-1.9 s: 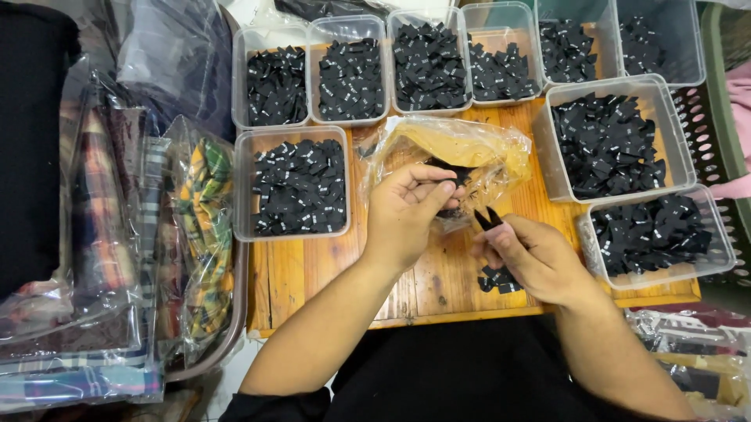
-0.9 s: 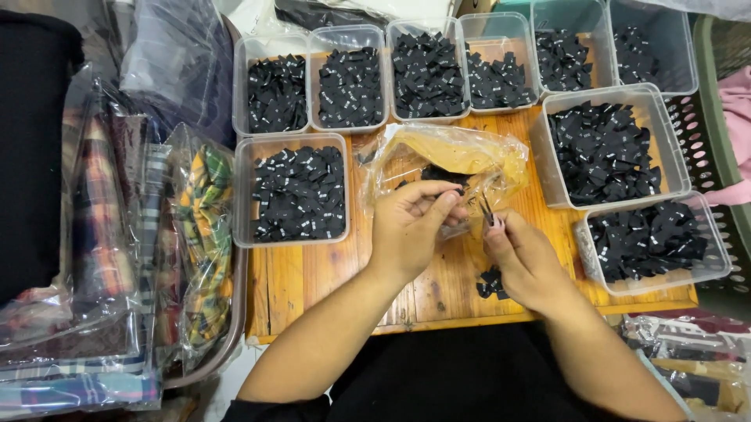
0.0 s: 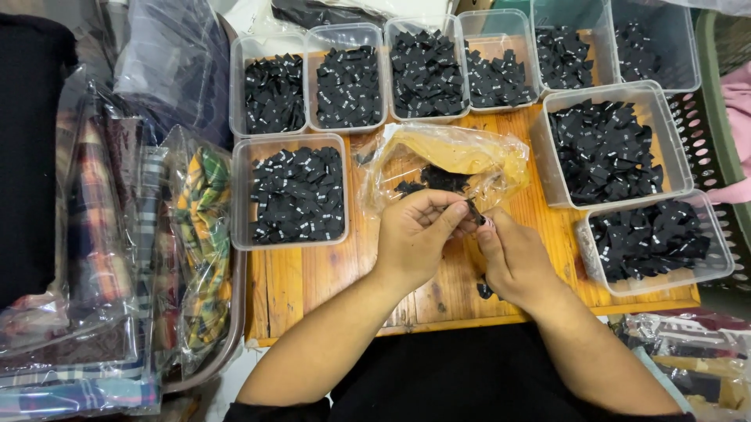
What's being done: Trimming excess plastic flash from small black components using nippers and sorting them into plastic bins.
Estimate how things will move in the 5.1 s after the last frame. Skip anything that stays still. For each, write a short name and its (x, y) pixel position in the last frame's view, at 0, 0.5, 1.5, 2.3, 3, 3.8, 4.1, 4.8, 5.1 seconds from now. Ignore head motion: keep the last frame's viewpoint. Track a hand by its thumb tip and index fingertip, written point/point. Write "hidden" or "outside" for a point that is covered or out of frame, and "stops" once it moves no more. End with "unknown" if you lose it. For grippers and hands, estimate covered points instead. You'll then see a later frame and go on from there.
pink-handled nippers: (481, 220) (479, 220) (472, 218) (503, 204) (510, 214) (592, 231) (592, 228) (560, 218) (541, 222)
small black tag: (468, 203) (465, 203) (460, 204) (420, 174) hidden hidden hidden hidden hidden
left hand: (463, 205)/(464, 201) (463, 204)/(464, 202) (457, 204)/(460, 207) (413, 171)/(415, 160) (349, 121)/(352, 108) (476, 289)/(499, 276) (472, 287)/(482, 287) (500, 265)/(502, 260) (495, 235)/(511, 230)
right hand: (488, 227)/(476, 237) (486, 224)/(477, 240) (479, 224)/(478, 244) (512, 209)/(499, 244) (520, 214)/(495, 241) (610, 237)/(569, 249) (619, 237)/(571, 254) (551, 220)/(542, 237) (520, 230)/(511, 237)

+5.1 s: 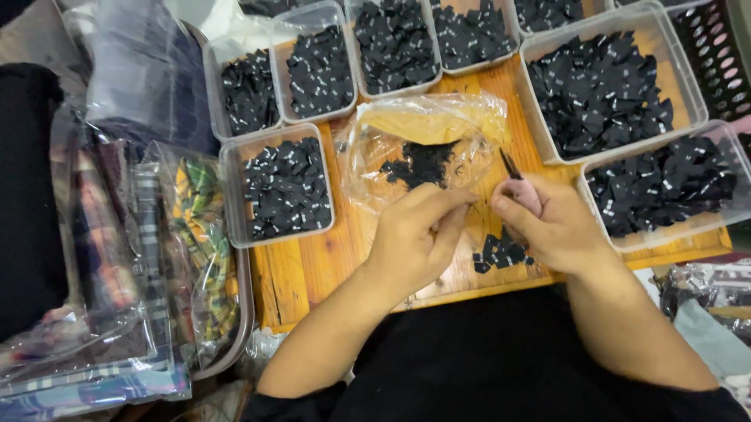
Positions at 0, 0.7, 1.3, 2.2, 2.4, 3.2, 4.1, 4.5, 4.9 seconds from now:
pink-handled nippers: (520, 185) (518, 181) (493, 199) (494, 188) (478, 190) (458, 200) (455, 196) (449, 195) (470, 189)
small black tag: hidden (468, 197) (451, 193) (447, 192) (437, 187) stops
left hand: (463, 207)/(477, 200) (448, 199)/(459, 189) (449, 199)/(441, 181) (444, 196)/(442, 181) (437, 191)/(437, 180) (434, 192)/(435, 185) (430, 184)/(428, 177) stops
right hand: (498, 197)/(491, 205) (480, 195)/(478, 199) (450, 216)/(452, 209) (456, 192)/(455, 187) (479, 192)/(453, 201) (459, 200)/(455, 213) (464, 196)/(464, 226) (455, 190)/(454, 222) (480, 192)/(461, 217)

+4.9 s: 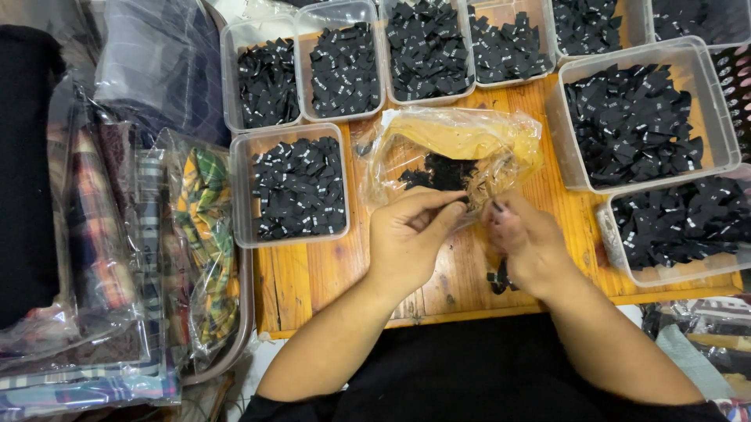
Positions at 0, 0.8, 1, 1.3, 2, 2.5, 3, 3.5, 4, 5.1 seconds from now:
pink-handled nippers: (499, 209) (517, 218) (527, 213) (532, 212) (502, 222) (490, 224) (490, 225) (491, 218) (534, 200) (552, 216)
small black tag: (464, 200) (476, 215) (477, 217) (482, 223) (469, 209) (471, 213) (470, 213) (468, 210) (452, 197) hidden
left hand: (463, 205)/(461, 193) (472, 224)/(466, 174) (472, 229)/(463, 171) (476, 232)/(473, 174) (462, 211)/(466, 200) (466, 216)/(471, 215) (467, 218)/(470, 219) (462, 211)/(466, 206) (437, 200)/(453, 187) (327, 98)/(334, 89)
right hand: (512, 213)/(484, 236) (483, 226)/(481, 221) (490, 220)/(486, 212) (489, 222)/(488, 215) (513, 223)/(494, 240) (497, 225)/(487, 235) (496, 227)/(488, 236) (500, 222)/(496, 239) (547, 201)/(524, 239) (571, 220)/(547, 252)

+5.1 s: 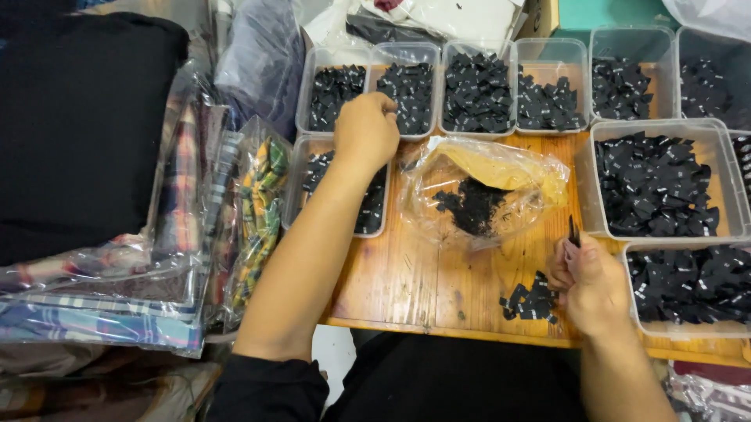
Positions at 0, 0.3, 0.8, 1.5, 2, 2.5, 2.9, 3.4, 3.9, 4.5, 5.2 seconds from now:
pink-handled nippers: (573, 245) (595, 244) (585, 244) (558, 263) (553, 263) (554, 256) (551, 254) (521, 256) (504, 258) (503, 254) (498, 252)
small black tag: hidden hidden hidden (516, 284) (504, 265) (507, 253) (509, 252) (496, 240) (491, 237) stops
left hand: (388, 114)/(394, 109) (476, 188)/(485, 187) (506, 302)/(516, 296) (507, 282)/(503, 286) (487, 264)/(494, 258) (503, 254)/(505, 242) (506, 254)/(505, 246) (491, 241)/(494, 231) (484, 236)/(486, 228) stops
right hand: (589, 249)/(563, 279) (618, 252)/(578, 276) (609, 246)/(568, 270) (530, 278)/(525, 260) (514, 266)/(516, 262) (512, 255)/(516, 250) (515, 256)/(518, 252) (534, 256)/(506, 274) (508, 258)/(495, 264) (506, 248)/(494, 260) (505, 251)/(494, 268)

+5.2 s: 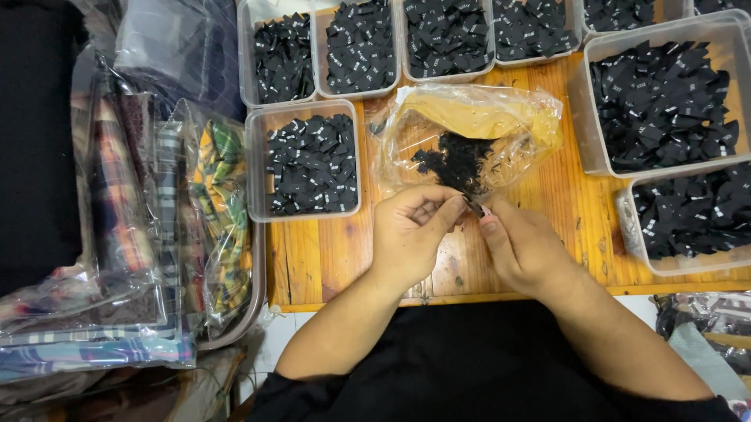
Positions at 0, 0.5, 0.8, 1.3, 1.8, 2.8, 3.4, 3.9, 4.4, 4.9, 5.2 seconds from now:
pink-handled nippers: (482, 213) (478, 211) (474, 211) (480, 209) (474, 209) (492, 207) (478, 212) (475, 212) (472, 210) (484, 199) (511, 201)
small black tag: (466, 198) (463, 197) (458, 197) (458, 195) (459, 199) (451, 188) (458, 200) (457, 200) (454, 199) stops
left hand: (460, 199)/(461, 192) (458, 197)/(460, 191) (456, 198)/(458, 193) (451, 197)/(452, 192) (458, 199)/(460, 195) (448, 193)/(450, 184) (455, 203)/(456, 195) (456, 204)/(457, 195) (452, 203)/(453, 196) (449, 200)/(452, 190) (442, 192)/(454, 186)
right hand: (490, 213)/(481, 230) (485, 213)/(483, 232) (479, 215)/(481, 233) (498, 207)/(492, 239) (485, 211)/(482, 234) (499, 210)/(491, 226) (480, 220)/(477, 222) (479, 211)/(476, 223) (475, 214)/(478, 228) (494, 201)/(484, 221) (489, 214)/(481, 196)

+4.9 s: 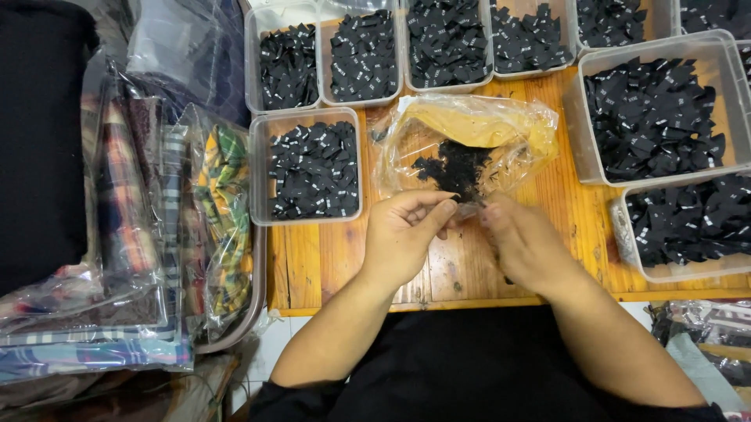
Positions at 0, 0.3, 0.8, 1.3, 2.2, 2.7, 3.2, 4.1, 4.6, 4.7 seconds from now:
pink-handled nippers: (483, 205) (510, 207) (533, 213) (521, 219) (524, 221) (523, 213) (477, 228) stops
small black tag: (455, 198) (452, 200) (476, 211) (467, 219) (478, 234) (474, 218) (452, 210) stops
left hand: (450, 206)/(453, 196) (443, 197)/(454, 193) (470, 214)/(470, 201) (473, 225)/(466, 179) (477, 239)/(473, 191) (466, 221)/(465, 206) (448, 211)/(451, 206) stops
right hand: (493, 207)/(484, 227) (488, 219)/(481, 203) (494, 217)/(492, 203) (486, 227)/(484, 218) (487, 232)/(487, 225) (481, 218)/(478, 215) (476, 231)/(471, 231) (475, 225)/(469, 231) (488, 227)/(481, 232) (482, 226)/(479, 231)

